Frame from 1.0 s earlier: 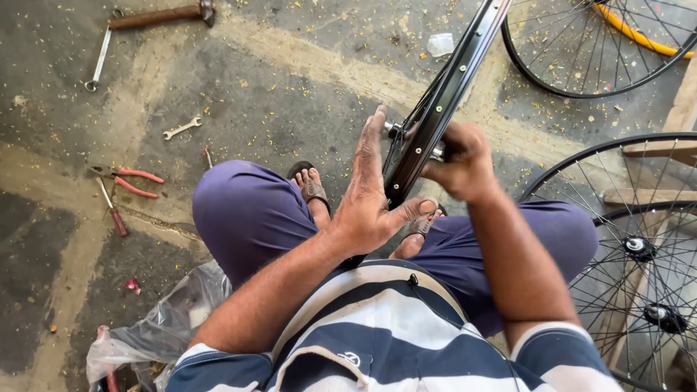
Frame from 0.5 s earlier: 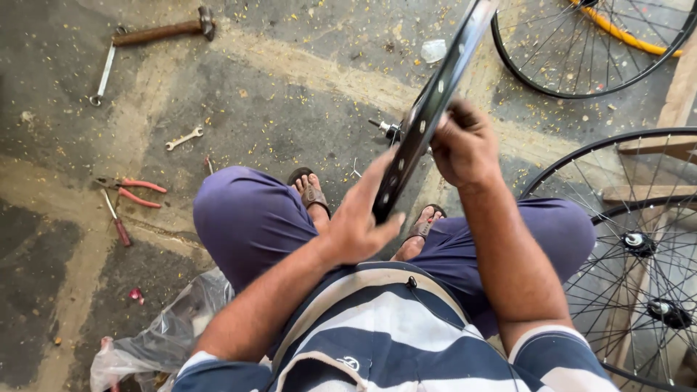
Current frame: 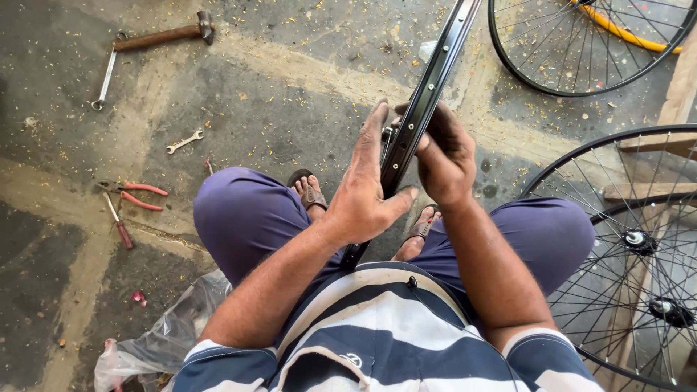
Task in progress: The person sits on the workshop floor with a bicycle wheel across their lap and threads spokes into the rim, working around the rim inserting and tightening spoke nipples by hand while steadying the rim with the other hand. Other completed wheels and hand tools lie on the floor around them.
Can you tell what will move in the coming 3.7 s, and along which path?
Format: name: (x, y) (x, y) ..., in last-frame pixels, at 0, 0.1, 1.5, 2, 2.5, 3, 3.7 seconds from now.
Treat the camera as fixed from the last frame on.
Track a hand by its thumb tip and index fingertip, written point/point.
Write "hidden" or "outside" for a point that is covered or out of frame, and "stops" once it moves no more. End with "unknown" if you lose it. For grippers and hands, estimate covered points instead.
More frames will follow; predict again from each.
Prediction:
black bicycle wheel with spokes: (414, 120) (409, 123) (408, 125) (416, 129) (411, 126) (395, 123) (381, 125)
left hand: (411, 192)/(376, 107) (399, 169)/(384, 107) (389, 135)/(406, 117) (397, 128)/(416, 128) (397, 124)/(408, 110) (388, 201)/(374, 123) (383, 192)/(344, 109)
right hand: (417, 140)/(420, 108) (410, 144)/(419, 110) (408, 136)/(419, 118) (408, 154)/(405, 113) (406, 137)/(419, 129) (416, 137)/(421, 123) (388, 146)/(379, 116)

